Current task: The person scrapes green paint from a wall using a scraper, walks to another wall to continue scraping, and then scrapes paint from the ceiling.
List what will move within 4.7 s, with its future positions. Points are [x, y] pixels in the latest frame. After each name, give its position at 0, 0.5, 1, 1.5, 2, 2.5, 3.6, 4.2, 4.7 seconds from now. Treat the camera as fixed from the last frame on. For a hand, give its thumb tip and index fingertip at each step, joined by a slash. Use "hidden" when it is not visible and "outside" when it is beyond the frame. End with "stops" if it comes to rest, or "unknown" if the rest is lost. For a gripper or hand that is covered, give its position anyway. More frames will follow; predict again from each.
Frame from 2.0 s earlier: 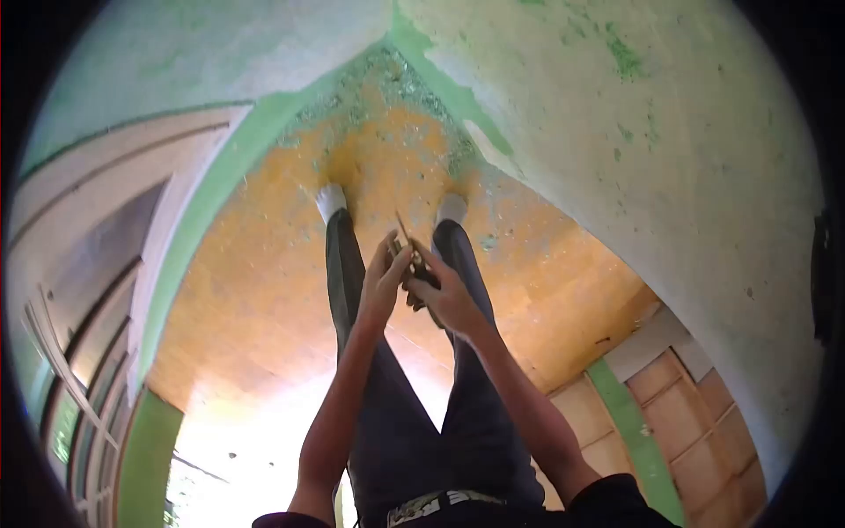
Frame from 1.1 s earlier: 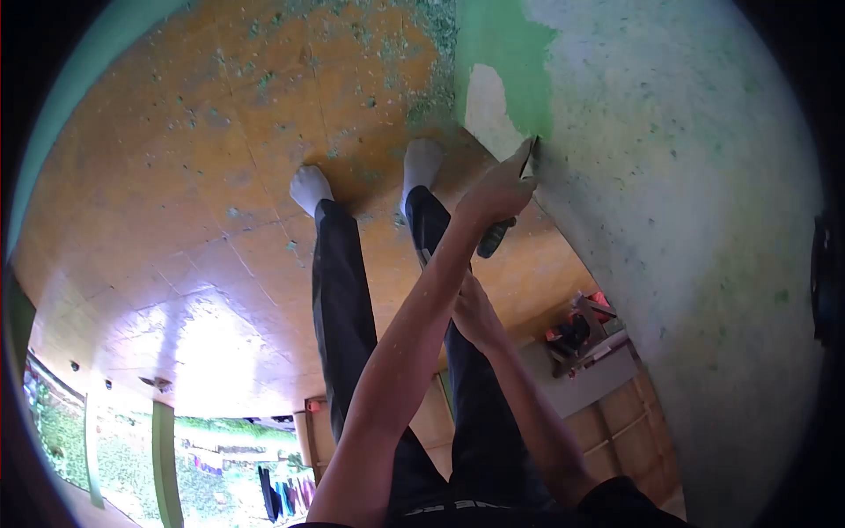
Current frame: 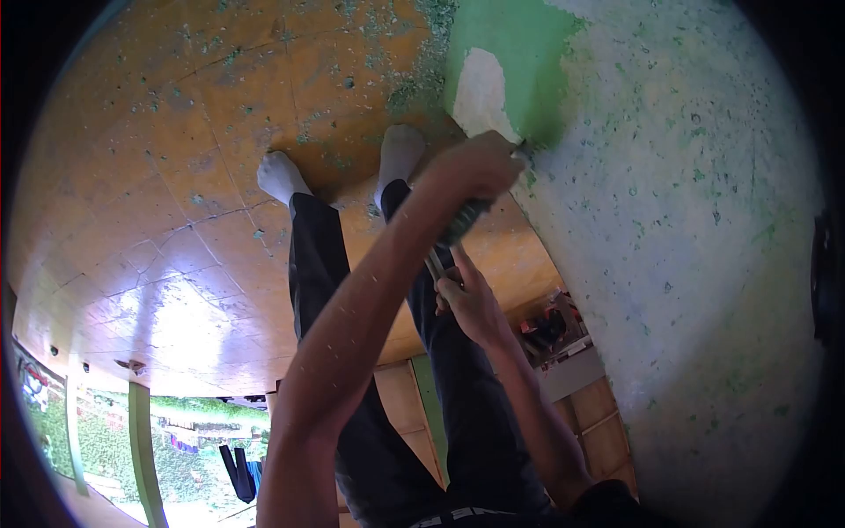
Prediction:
paint scraper with dark green handle: [481, 198] [471, 190] [469, 194] [474, 198] [470, 184] [468, 188] [477, 167] [476, 179] [473, 207]
rolled, folded gray sandpaper: [437, 271] [448, 256] [585, 245] [627, 241] [626, 231] [623, 226] [621, 224] [613, 225] [613, 215]
left hand: [525, 168]/[510, 166] [520, 160]/[507, 152] [520, 157]/[508, 149] [511, 163]/[502, 159] [512, 150]/[497, 143] [515, 152]/[503, 139] [502, 146]/[499, 127] [494, 158]/[505, 121] [504, 167]/[513, 135]
right hand: [445, 282]/[455, 231] [461, 276]/[472, 225] [578, 278]/[588, 212] [621, 276]/[633, 198] [621, 266]/[630, 191] [620, 259]/[627, 185] [617, 263]/[626, 182] [609, 258]/[619, 185] [612, 247]/[620, 178]

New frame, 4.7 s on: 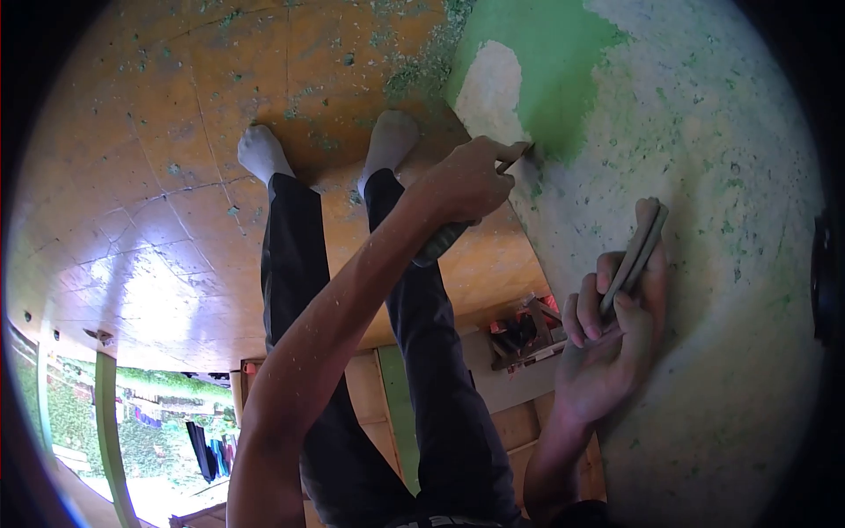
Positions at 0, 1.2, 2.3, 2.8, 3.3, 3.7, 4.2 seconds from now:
paint scraper with dark green handle: [469, 214] [459, 192] [485, 218] [473, 203] [497, 199] [500, 245] [485, 195]
rolled, folded gray sandpaper: [632, 257] [633, 254] [634, 247] [632, 245] [664, 258] [671, 261] [674, 251]
left hand: [509, 175]/[523, 142] [512, 166]/[519, 146] [523, 184]/[524, 148] [528, 178]/[530, 153] [519, 160]/[517, 134] [548, 211]/[543, 161] [526, 174]/[525, 151]
right hand: [629, 295]/[643, 215] [630, 292]/[637, 210] [639, 292]/[638, 203] [637, 283]/[637, 195] [668, 308]/[673, 199] [671, 311]/[673, 202] [679, 301]/[676, 197]

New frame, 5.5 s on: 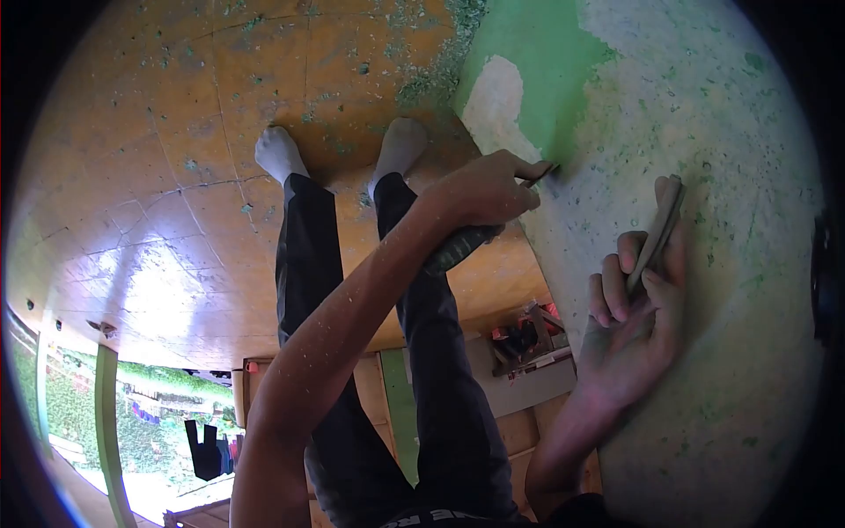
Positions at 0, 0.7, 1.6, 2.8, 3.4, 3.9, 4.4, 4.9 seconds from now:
paint scraper with dark green handle: [486, 227] [483, 154] [488, 111] [483, 131] [480, 122] [474, 116] [491, 122] [490, 130]
rolled, folded gray sandpaper: [655, 235] [639, 227] [635, 224] [634, 227] [629, 226] [631, 224] [624, 219] [629, 216]
left hand: [536, 205]/[546, 172] [489, 150]/[511, 117] [488, 109]/[511, 84] [508, 98]/[517, 75] [508, 89]/[512, 69] [505, 89]/[508, 70] [503, 114]/[517, 85] [495, 118]/[517, 91]
right hand: [657, 273]/[659, 191] [642, 261]/[644, 188] [636, 252]/[640, 186] [636, 249]/[637, 194] [626, 249]/[629, 195] [631, 239]/[634, 194] [626, 241]/[622, 192] [633, 233]/[628, 189]

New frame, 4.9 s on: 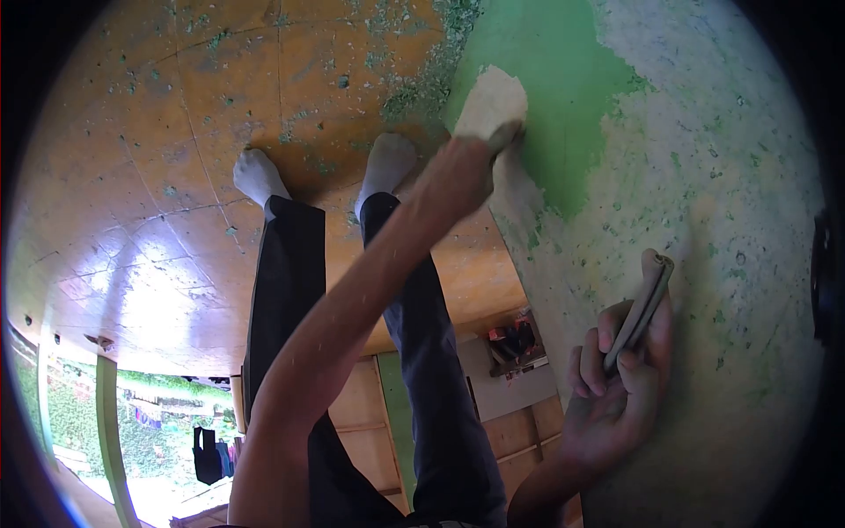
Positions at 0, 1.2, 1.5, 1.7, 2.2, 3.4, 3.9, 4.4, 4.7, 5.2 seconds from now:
paint scraper with dark green handle: [485, 164] [479, 165] [467, 150] [473, 138] [475, 120] [462, 116] [471, 105] [458, 92] [461, 87] [460, 80]
rolled, folded gray sandpaper: [639, 314] [641, 314] [636, 312] [639, 310] [636, 310] [624, 308] [619, 307] [623, 304] [620, 310] [604, 307]
left hand: [490, 149]/[517, 116] [531, 126]/[518, 94] [524, 125]/[515, 100] [528, 111]/[517, 88] [516, 105]/[513, 95] [506, 103]/[503, 91] [490, 92]/[489, 85] [482, 80]/[479, 68] [483, 76]/[479, 64] [477, 70]/[473, 63]
right hand: [640, 349]/[643, 269] [636, 353]/[648, 265] [632, 350]/[639, 263] [637, 353]/[636, 264] [639, 352]/[636, 266] [623, 345]/[624, 263] [618, 345]/[625, 264] [617, 343]/[623, 263] [620, 345]/[626, 264] [597, 342]/[603, 266]

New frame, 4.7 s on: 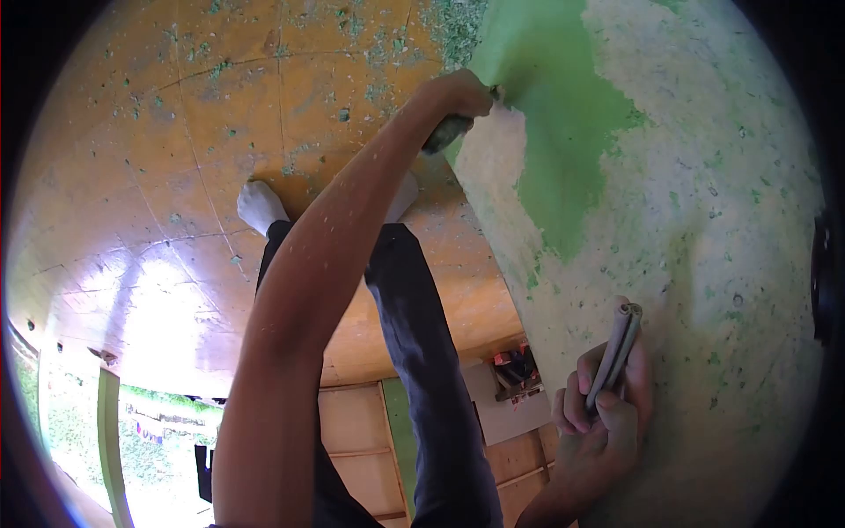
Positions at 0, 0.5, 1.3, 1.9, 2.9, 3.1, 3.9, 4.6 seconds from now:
paint scraper with dark green handle: [461, 121] [459, 114] [455, 131] [395, 182] [194, 469] [284, 405] [469, 98] [463, 123]
rolled, folded gray sandpaper: [614, 356] [599, 352] [592, 352] [566, 341] outside [162, 475] hidden hidden
left hand: [482, 110]/[478, 96] [476, 103]/[472, 95] [491, 122]/[484, 120] [421, 152]/[407, 156] [184, 458]/[199, 391] [104, 441]/[135, 352] [39, 187]/[36, 213] unknown
right hand: [612, 393]/[622, 307] [590, 389]/[599, 309] [587, 391]/[589, 314] [564, 392]/[567, 302] [224, 518]/[239, 448] [270, 440]/[274, 393] [488, 97]/[484, 92] [490, 119]/[490, 114]

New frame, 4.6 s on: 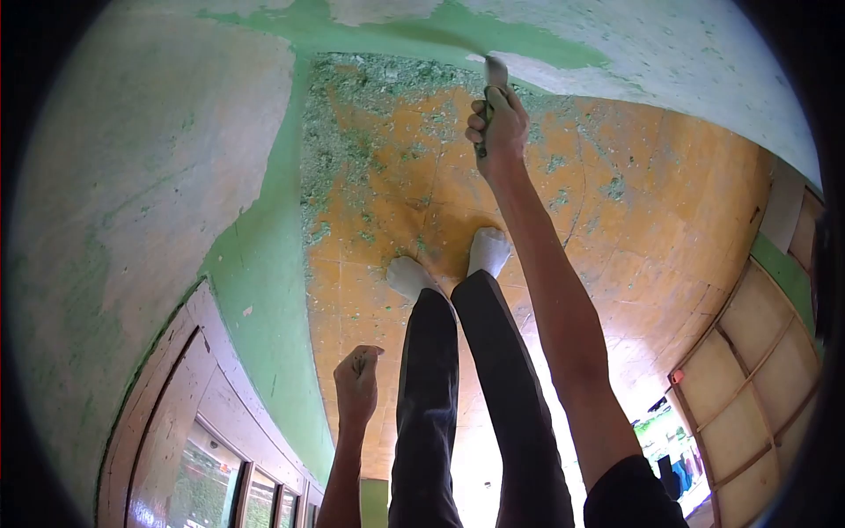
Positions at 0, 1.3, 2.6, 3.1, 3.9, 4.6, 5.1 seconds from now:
paint scraper with dark green handle: [491, 108] [505, 107] [474, 98] [471, 99] [491, 100] [464, 96] [459, 93]
rolled, folded gray sandpaper: [359, 366] [492, 67] [456, 59] [458, 63] outside outside outside
left hand: [372, 354]/[379, 358] [516, 75]/[513, 96] [478, 67]/[490, 74] [476, 73]/[480, 88] outside outside outside
right hand: [488, 89]/[484, 86] [511, 92]/[496, 88] [476, 85]/[463, 81] [474, 84]/[460, 81] [482, 80]/[479, 84] [462, 73]/[458, 74] [458, 78]/[453, 81]

